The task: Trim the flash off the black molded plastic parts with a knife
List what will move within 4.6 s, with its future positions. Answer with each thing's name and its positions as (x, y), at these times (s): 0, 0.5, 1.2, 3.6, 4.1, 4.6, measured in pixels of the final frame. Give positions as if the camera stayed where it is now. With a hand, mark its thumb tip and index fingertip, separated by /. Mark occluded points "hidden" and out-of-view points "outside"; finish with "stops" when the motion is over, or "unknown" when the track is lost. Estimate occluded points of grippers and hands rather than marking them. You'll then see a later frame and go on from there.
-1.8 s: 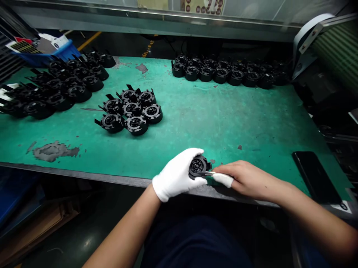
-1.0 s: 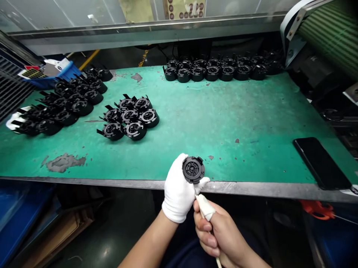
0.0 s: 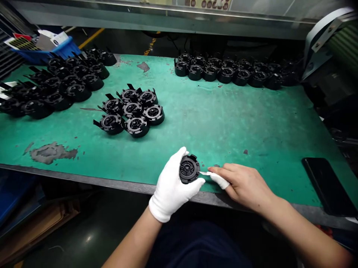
trimming knife with pale handle: (210, 174) (212, 165) (219, 178) hidden (214, 202) (207, 207)
round black molded plastic part: (189, 169) (188, 167) (186, 177) hidden (186, 196) (184, 213)
right hand: (219, 178)/(209, 170) (226, 168)/(214, 160) (211, 195)/(205, 166) unknown

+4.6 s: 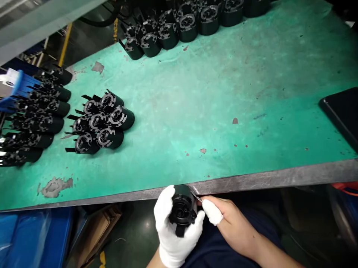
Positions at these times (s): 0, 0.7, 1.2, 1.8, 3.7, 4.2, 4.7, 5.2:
trimming knife with pale handle: (200, 201) (199, 199) (200, 198) (199, 202) hidden hidden hidden (226, 170)
round black molded plastic part: (183, 208) (184, 209) (184, 208) (179, 203) (72, 147) stops
round black molded plastic part: (256, 7) (256, 7) (256, 7) (256, 7) (256, 7) outside (206, 107) (187, 171)
left hand: (194, 211)/(171, 198) (195, 211)/(171, 207) (197, 207)/(174, 209) (195, 203)/(167, 196) unknown

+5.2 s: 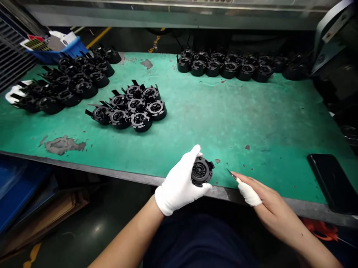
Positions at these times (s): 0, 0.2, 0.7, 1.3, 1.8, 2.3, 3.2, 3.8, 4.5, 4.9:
trimming knife with pale handle: (236, 178) (227, 179) (228, 155) (211, 156) (237, 124) (202, 157) (207, 167) (207, 168) (221, 161) (201, 169)
round black molded plastic part: (201, 170) (202, 171) (201, 171) (192, 161) (195, 168) (187, 157) (193, 169) stops
left hand: (208, 186)/(199, 147) (209, 185)/(197, 148) (209, 185)/(200, 151) (205, 178)/(180, 141) (194, 177)/(190, 142) (198, 169)/(174, 138) (207, 186)/(188, 151) (208, 180)/(189, 152) (206, 181)/(194, 150) (206, 184)/(182, 146)
right hand: (244, 191)/(231, 175) (239, 190)/(226, 178) (243, 161)/(233, 152) (222, 161)/(211, 155) (240, 128)/(238, 129) (211, 160)/(201, 155) (223, 174)/(207, 163) (224, 172)/(207, 162) (230, 172)/(217, 162) (216, 175)/(203, 166)

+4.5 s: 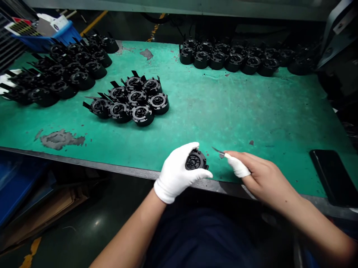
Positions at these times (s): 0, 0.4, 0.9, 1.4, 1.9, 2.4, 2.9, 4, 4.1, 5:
trimming knife with pale handle: (226, 155) (206, 163) (205, 163) (206, 161) (215, 159) (209, 167) (209, 162) (210, 157) (211, 154) (215, 169)
left hand: (212, 175)/(199, 144) (212, 178)/(187, 140) (209, 172)/(188, 142) (212, 172)/(187, 142) (213, 174)/(188, 142) (212, 172)/(189, 141) (213, 174)/(190, 142) (208, 170)/(186, 142) (209, 170)/(187, 142) (210, 172)/(189, 145)
right hand: (235, 166)/(222, 156) (221, 169)/(207, 160) (221, 167)/(206, 158) (224, 167)/(209, 158) (222, 165)/(214, 164) (223, 175)/(215, 178) (229, 172)/(223, 175) (226, 162)/(215, 159) (227, 157)/(214, 155) (230, 176)/(214, 171)

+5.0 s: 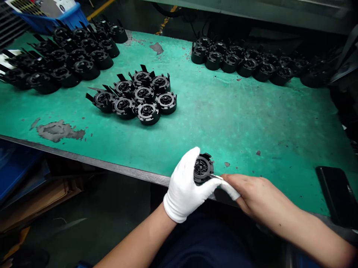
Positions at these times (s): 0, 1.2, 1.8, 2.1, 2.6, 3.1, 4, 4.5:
trimming knife with pale handle: (220, 178) (224, 176) (223, 174) (220, 156) (225, 168) (222, 183) (221, 169) (220, 162)
round black molded plastic part: (202, 168) (206, 168) (207, 166) (206, 164) (208, 165) (208, 164) (209, 169) (210, 168)
left hand: (217, 182)/(197, 152) (221, 184)/(203, 151) (222, 181)/(201, 155) (218, 210)/(201, 176) (222, 180)/(205, 148) (222, 179)/(203, 150) (225, 182)/(208, 158) (222, 179)/(208, 158)
right hand: (236, 187)/(220, 180) (240, 191)/(224, 180) (237, 192)/(224, 191) (229, 173)/(220, 169) (238, 176)/(228, 172) (234, 192)/(222, 188) (235, 178)/(224, 165) (236, 172)/(226, 162)

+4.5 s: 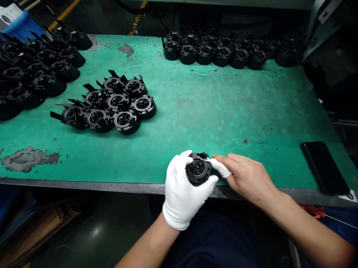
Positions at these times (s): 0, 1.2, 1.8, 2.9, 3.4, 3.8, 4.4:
trimming knife with pale handle: (210, 160) (213, 161) (218, 179) hidden (215, 166) stops
round black molded plastic part: (198, 169) (195, 164) (202, 168) (187, 167) (200, 170) (204, 170) (205, 171)
left hand: (212, 178)/(194, 160) (204, 182)/(201, 152) (219, 182)/(199, 155) (198, 173)/(183, 137) (211, 179)/(196, 149) (214, 176)/(196, 153) (213, 175)/(197, 154)
right hand: (226, 168)/(215, 159) (233, 164)/(217, 158) (235, 191)/(216, 180) unknown

